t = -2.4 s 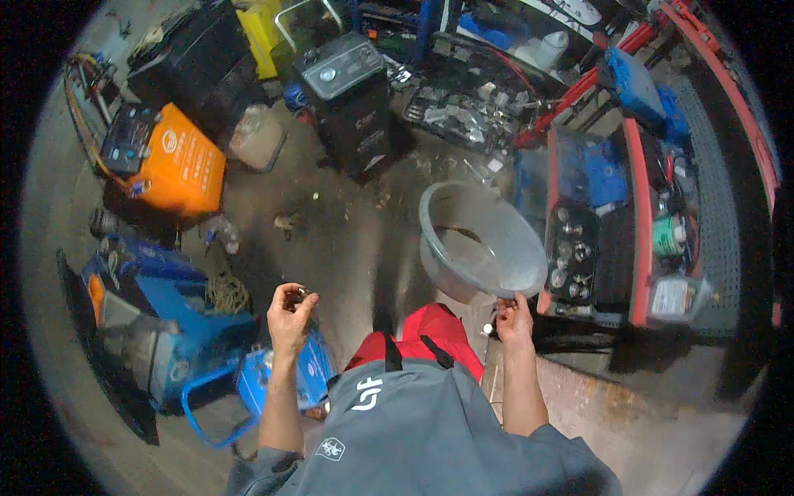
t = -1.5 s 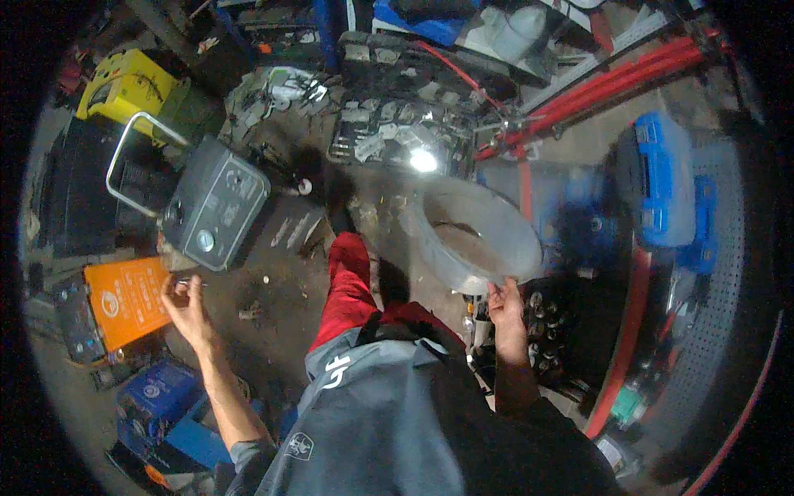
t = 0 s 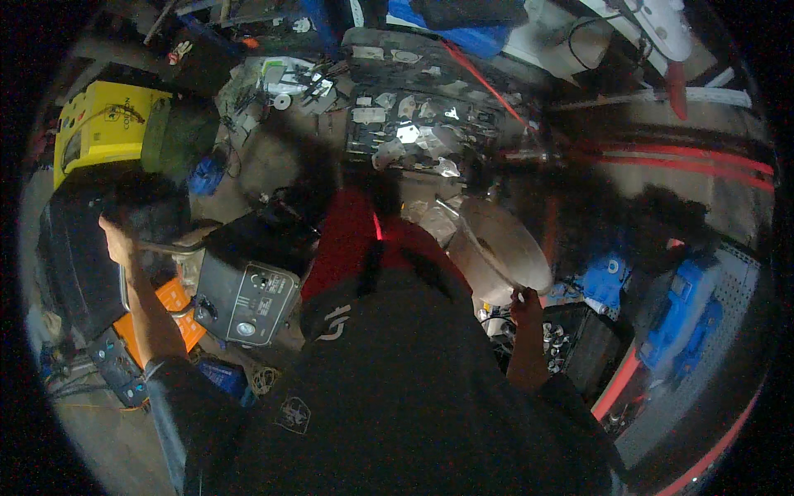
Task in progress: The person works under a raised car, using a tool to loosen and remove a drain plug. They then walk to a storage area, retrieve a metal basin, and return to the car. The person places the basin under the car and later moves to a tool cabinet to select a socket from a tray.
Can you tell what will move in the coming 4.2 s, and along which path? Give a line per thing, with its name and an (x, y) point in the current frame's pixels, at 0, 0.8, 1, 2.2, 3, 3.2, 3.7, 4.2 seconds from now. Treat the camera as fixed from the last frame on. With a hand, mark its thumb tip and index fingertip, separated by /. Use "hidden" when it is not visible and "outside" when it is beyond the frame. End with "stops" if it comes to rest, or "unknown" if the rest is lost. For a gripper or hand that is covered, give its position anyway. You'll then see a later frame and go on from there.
gray round basin: (496, 252) (492, 230) (492, 234) (485, 209) (452, 189) (436, 181) (408, 153) (405, 164)
black and gray machine with metal handle: (252, 279) (234, 282) (220, 276) (224, 253) (190, 186) (190, 186) hidden hidden
small metal fitting: (107, 208) (109, 201) (125, 190) (166, 230) (187, 84) (191, 85) (209, 52) outside
left hand: (119, 209)/(106, 214) (124, 202)/(108, 204) (136, 191)/(122, 188) (172, 237)/(155, 228) (199, 82)/(194, 81) (199, 84)/(198, 83) (218, 50)/(213, 51) outside
right hand: (528, 287)/(522, 286) (523, 268)/(520, 266) (521, 271)/(517, 269) (509, 240)/(508, 239) (470, 236)/(475, 238) (452, 234)/(461, 235) (432, 199)/(431, 204) (403, 211)/(406, 213)

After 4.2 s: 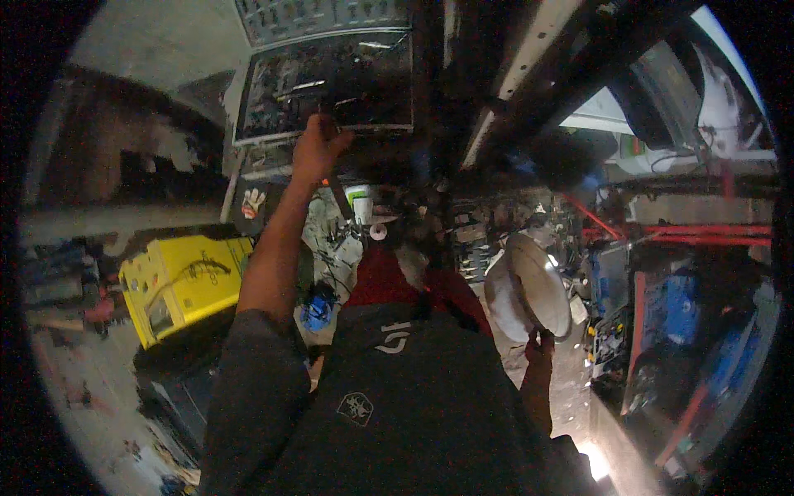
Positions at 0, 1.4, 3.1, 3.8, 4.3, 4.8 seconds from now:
gray round basin: (527, 289) (495, 318) (477, 324) stops
small metal fitting: (329, 125) hidden (327, 79) (313, 87) stops
left hand: (349, 137)/(329, 124) (420, 110)/(416, 102) (335, 84)/(335, 76) (321, 92)/(320, 84) stops
right hand: (536, 331)/(538, 331) (472, 378)/(476, 377) (464, 382)/(470, 380) (469, 377)/(472, 375) (476, 380)/(477, 376) (474, 381)/(475, 378)

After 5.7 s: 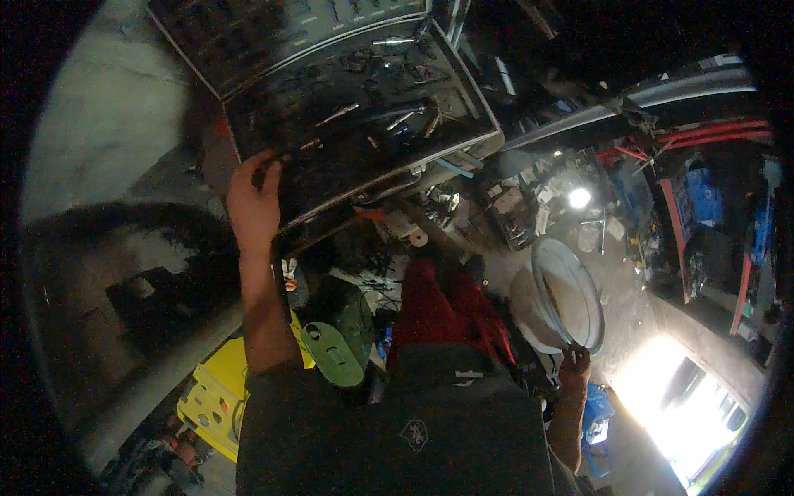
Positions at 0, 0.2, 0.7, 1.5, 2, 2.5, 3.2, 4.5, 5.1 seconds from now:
gray round basin: (557, 296) (557, 295) (554, 287) (554, 288) (554, 285) (556, 286) (559, 283) stops
small metal fitting: (264, 170) (248, 181) (224, 204) (231, 202) (233, 196) (243, 185) hidden hidden hidden
dark ribbed hose adapter: hidden hidden hidden hidden hidden hidden hidden (471, 200) (340, 156)
left hand: (275, 166)/(268, 154) (259, 177)/(251, 166) (234, 200)/(223, 189) (242, 199)/(231, 187) (246, 193)/(236, 182) (254, 182)/(243, 171) (324, 106)/(307, 104) (412, 214)/(495, 195) (328, 152)/(340, 154)
right hand: (578, 349)/(574, 346) (578, 347)/(576, 342) (576, 340)/(576, 334) (577, 339)/(578, 332) (579, 337)/(576, 332) (579, 335)/(579, 327) (589, 332)/(584, 330) (569, 327)/(569, 323) (562, 334)/(567, 328)

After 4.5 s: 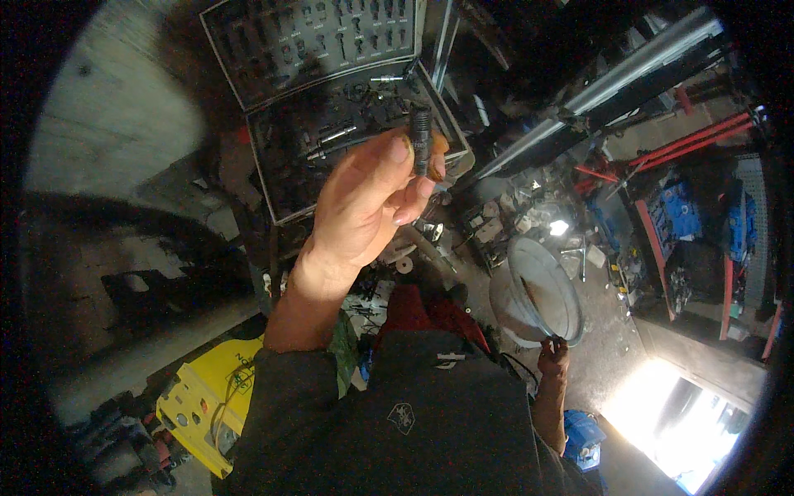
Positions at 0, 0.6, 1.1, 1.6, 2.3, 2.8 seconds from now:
small metal fitting: hidden hidden hidden hidden (317, 203) (306, 229)
dark ribbed hose adapter: (421, 140) (344, 152) (297, 155) (305, 127) hidden hidden
left hand: (389, 139)/(437, 145) (336, 146)/(344, 152) (295, 160)/(297, 164) (315, 126)/(303, 127) (333, 194)/(320, 188) (317, 224)/(304, 212)
right hand: (549, 340)/(549, 338) (543, 348)/(547, 342) (548, 347)/(549, 345) (546, 353)/(547, 349) (549, 350)/(552, 344) (565, 340)/(562, 336)

